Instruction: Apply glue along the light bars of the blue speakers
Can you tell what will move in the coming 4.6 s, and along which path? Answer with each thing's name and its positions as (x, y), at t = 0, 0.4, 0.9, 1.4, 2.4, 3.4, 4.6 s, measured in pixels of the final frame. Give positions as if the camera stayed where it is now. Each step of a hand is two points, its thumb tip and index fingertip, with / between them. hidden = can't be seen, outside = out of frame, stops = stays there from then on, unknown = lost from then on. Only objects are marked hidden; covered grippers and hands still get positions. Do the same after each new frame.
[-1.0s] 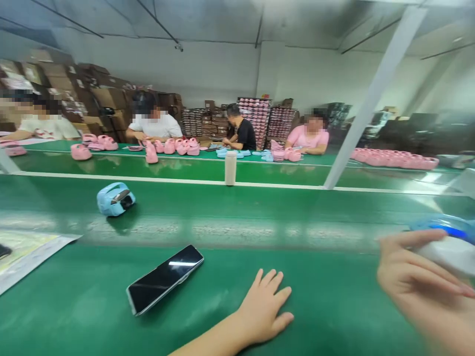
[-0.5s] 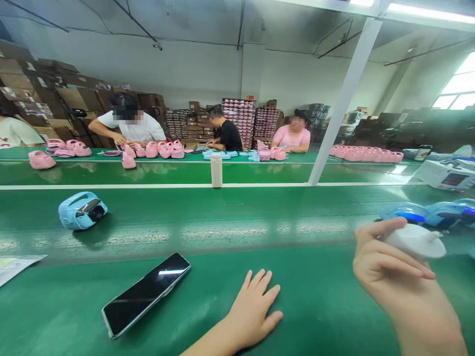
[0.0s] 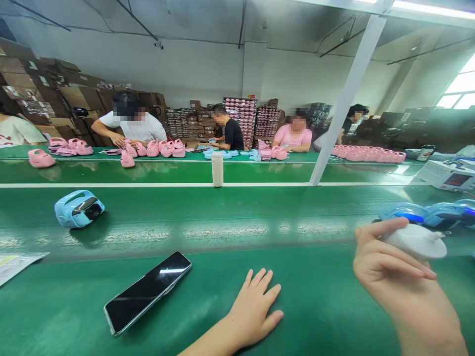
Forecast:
white glue tube: (416, 241) (415, 239) (420, 233) (427, 229) (422, 232) stops
left hand: (285, 318)/(282, 290) (280, 315)/(282, 288) (277, 304)/(281, 281) (271, 295)/(278, 276) stops
right hand: (380, 245)/(406, 227) (394, 239)/(406, 229) (421, 232)/(407, 221) (452, 230)/(414, 216) (432, 227)/(410, 218) (436, 229)/(409, 217) (429, 228)/(411, 219)

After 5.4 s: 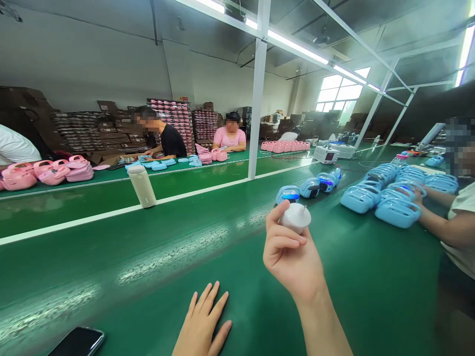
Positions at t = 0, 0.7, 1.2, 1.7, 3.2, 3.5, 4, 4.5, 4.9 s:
white glue tube: (296, 218) (296, 219) (296, 218) (296, 218) (296, 218) (296, 218) (293, 278) (258, 351) outside
left hand: (226, 322)/(231, 294) (226, 323)/(230, 294) (227, 323)/(230, 295) (225, 323)/(230, 294) (225, 323)/(230, 294) (225, 322)/(229, 294) outside/(230, 337) outside outside
right hand: (303, 214)/(289, 208) (303, 214)/(288, 208) (302, 214)/(289, 207) (300, 215)/(289, 209) (299, 216)/(290, 208) (296, 213)/(290, 208) (290, 258)/(276, 281) (246, 350)/outside outside

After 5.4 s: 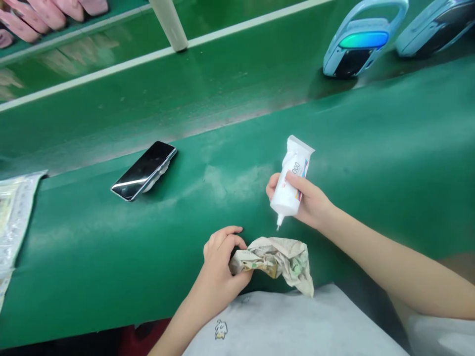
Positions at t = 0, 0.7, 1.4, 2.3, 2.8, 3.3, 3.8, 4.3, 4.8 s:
white glue tube: (292, 180) (296, 191) (292, 198) (296, 197) (296, 195) (290, 192) (325, 160) (320, 162) (304, 174)
stained crumpled cloth: (275, 260) (276, 252) (278, 252) (276, 247) (277, 250) (278, 251) (275, 251) (279, 249) (282, 248)
left hand: (242, 263)/(246, 252) (261, 255)/(261, 227) (261, 249)/(258, 240) (248, 246)/(255, 245) (249, 245)/(254, 247) (252, 244)/(255, 247) (249, 247)/(254, 249) (255, 248)/(256, 246) (257, 248)/(258, 243)
right hand: (286, 171)/(273, 185) (270, 206)/(269, 205) (262, 225)/(262, 214) (269, 220)/(265, 215) (269, 213)/(266, 211) (269, 206)/(265, 208) (326, 146)/(314, 160) (322, 150)/(304, 165) (297, 170)/(283, 186)

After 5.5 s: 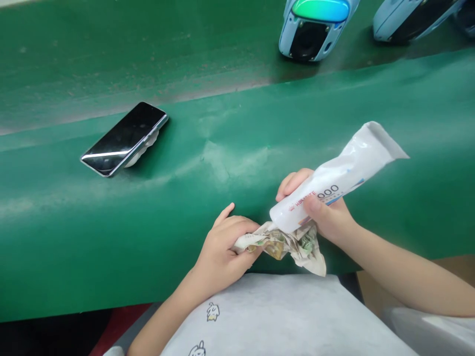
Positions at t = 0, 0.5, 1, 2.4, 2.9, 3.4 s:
white glue tube: (335, 179) (352, 153) (354, 144) hidden hidden hidden
stained crumpled cloth: (284, 244) (276, 249) (261, 229) stops
blue speaker with handle: (313, 25) (313, 25) (313, 25) (242, 94) (143, 61) hidden
left hand: (262, 243)/(264, 241) (254, 238)/(252, 247) (225, 145)/(225, 157) (228, 38)/(238, 63) unknown
right hand: (305, 199)/(288, 200) (343, 147)/(313, 161) (382, 113)/(331, 136) unknown

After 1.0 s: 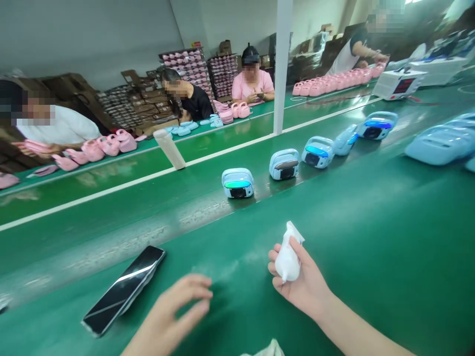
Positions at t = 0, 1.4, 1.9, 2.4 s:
white glue tube: (289, 255) (269, 216) hidden hidden
blue speaker with handle: (237, 184) (208, 244) (138, 279) (134, 292)
left hand: (206, 280)/(208, 287) (202, 227)/(210, 230) (133, 238)/(141, 251) (134, 240)/(138, 253)

